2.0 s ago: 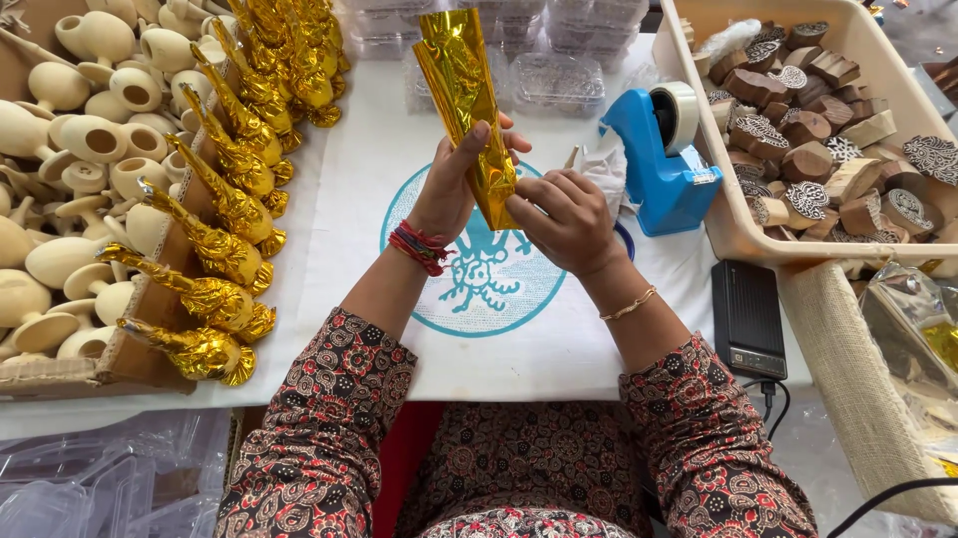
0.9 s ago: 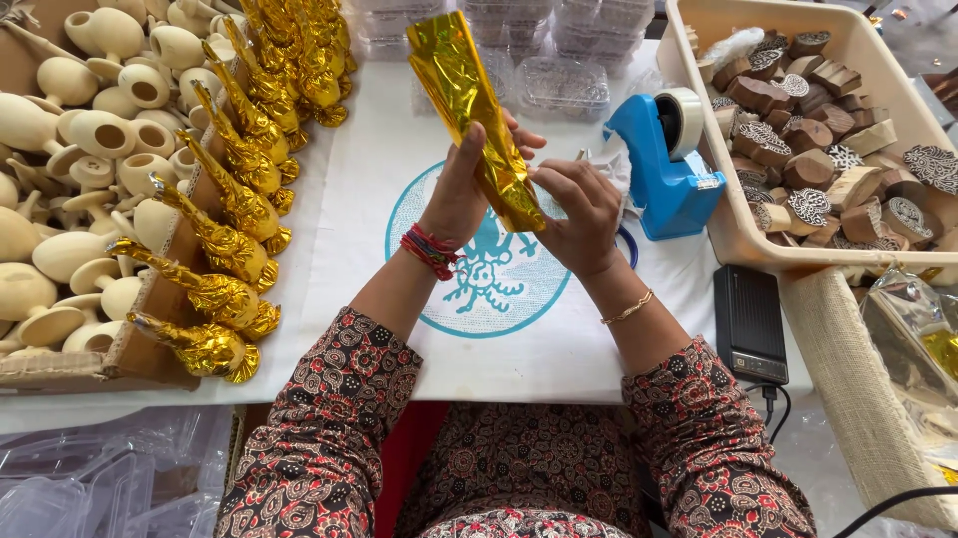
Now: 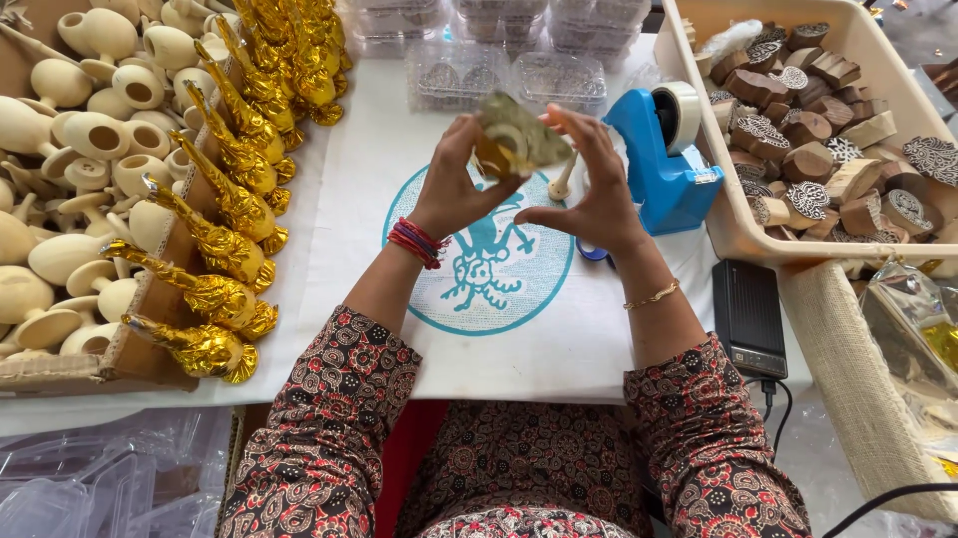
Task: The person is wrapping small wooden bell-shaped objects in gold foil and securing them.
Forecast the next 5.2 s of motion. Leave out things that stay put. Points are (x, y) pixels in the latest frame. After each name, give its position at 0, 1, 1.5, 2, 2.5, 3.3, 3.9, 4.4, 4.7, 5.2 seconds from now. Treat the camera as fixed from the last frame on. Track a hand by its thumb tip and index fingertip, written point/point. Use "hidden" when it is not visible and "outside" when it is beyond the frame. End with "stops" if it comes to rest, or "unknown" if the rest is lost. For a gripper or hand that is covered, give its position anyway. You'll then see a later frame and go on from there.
wooden bell-shaped piece in gold foil: (512, 145) (572, 145) (533, 172) (536, 162) (529, 158) (524, 153) (514, 151) (521, 163) (521, 157) (512, 157)
left hand: (526, 177)/(507, 125) (525, 236)/(526, 178) (543, 220)/(551, 205) (545, 202)/(542, 195) (540, 210)/(546, 198) (527, 190)/(533, 181) (532, 195)/(537, 175) (535, 216)/(545, 209) (530, 202)/(536, 190) (525, 197)/(536, 177)
right hand: (515, 223)/(549, 118) (553, 172)/(571, 134) (522, 204)/(538, 138) (508, 186)/(526, 149) (515, 197)/(527, 139) (495, 189)/(525, 137) (506, 196)/(530, 108) (530, 200)/(530, 117) (508, 196)/(522, 130) (515, 201)/(531, 111)

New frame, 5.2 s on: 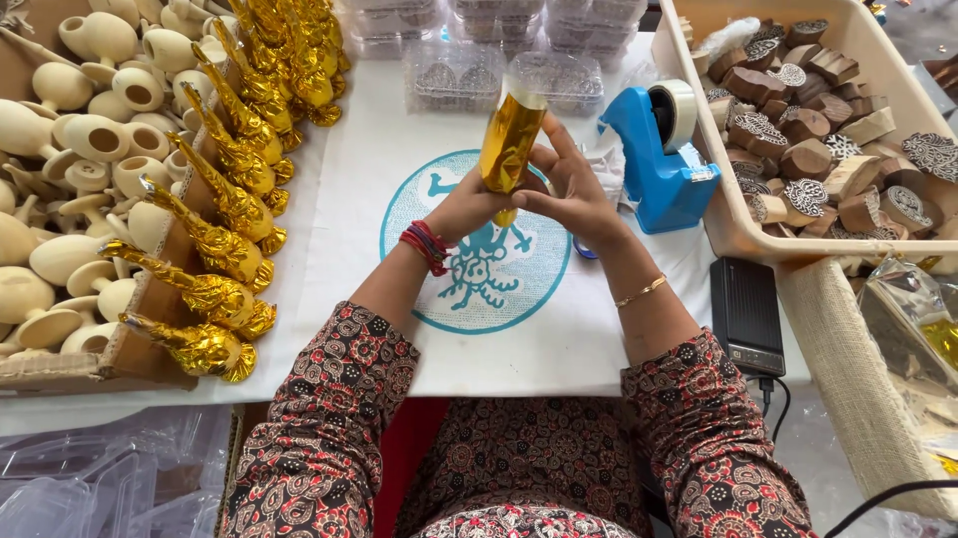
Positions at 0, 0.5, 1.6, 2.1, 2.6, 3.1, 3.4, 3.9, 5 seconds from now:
wooden bell-shaped piece in gold foil: (509, 158) (519, 155) (510, 155) (501, 179) (500, 182) (499, 182) (500, 184) (500, 191) (498, 196)
left hand: (522, 198)/(533, 178) (529, 190)/(533, 186) (521, 194)/(530, 190) (504, 235)/(505, 184) (474, 209)/(484, 155) (484, 174)/(477, 164) (487, 172)/(489, 169) (498, 178)/(493, 173) (491, 176)/(501, 175)
right hand: (512, 201)/(527, 112) (494, 188)/(524, 117) (495, 197)/(514, 125) (491, 218)/(491, 189) (519, 207)/(519, 137) (513, 181)/(517, 152) (514, 176)/(517, 167) (516, 186)/(513, 179) (508, 202)/(508, 183)

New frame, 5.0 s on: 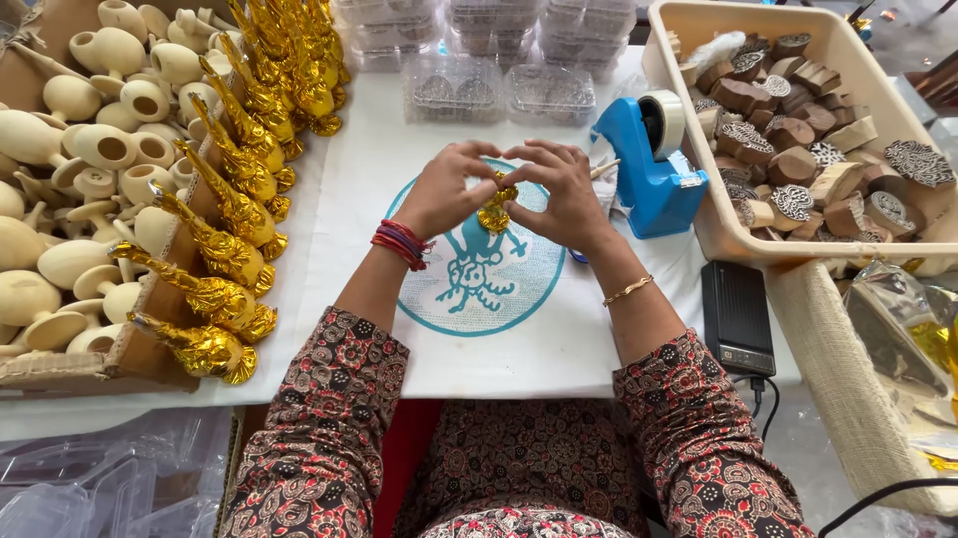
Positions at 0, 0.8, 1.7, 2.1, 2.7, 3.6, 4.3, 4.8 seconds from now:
wooden bell-shaped piece in gold foil: (497, 202) (495, 204) (492, 195) (494, 200) (507, 193) (509, 193) (505, 192) (430, 125)
left hand: (490, 182)/(500, 182) (498, 181)/(496, 168) (481, 170)/(482, 169) (485, 186)/(487, 172) (503, 165)/(499, 161) (510, 195)/(509, 184) (511, 231)/(512, 159) (450, 146)/(435, 106)
right hand: (507, 207)/(507, 189) (506, 209)/(510, 166) (500, 213)/(510, 161) (500, 217)/(514, 164) (505, 213)/(523, 162) (508, 210)/(526, 161) (541, 161)/(556, 126) (546, 150)/(560, 126)

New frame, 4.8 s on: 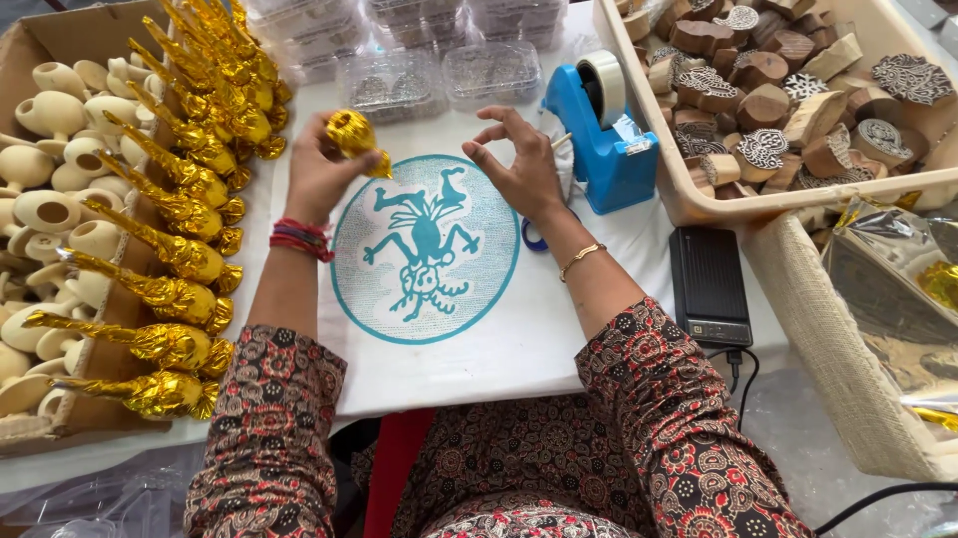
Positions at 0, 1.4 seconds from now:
wooden bell-shaped piece in gold foil: (355, 139) (333, 138)
left hand: (379, 156)/(357, 119) (341, 166)/(303, 106)

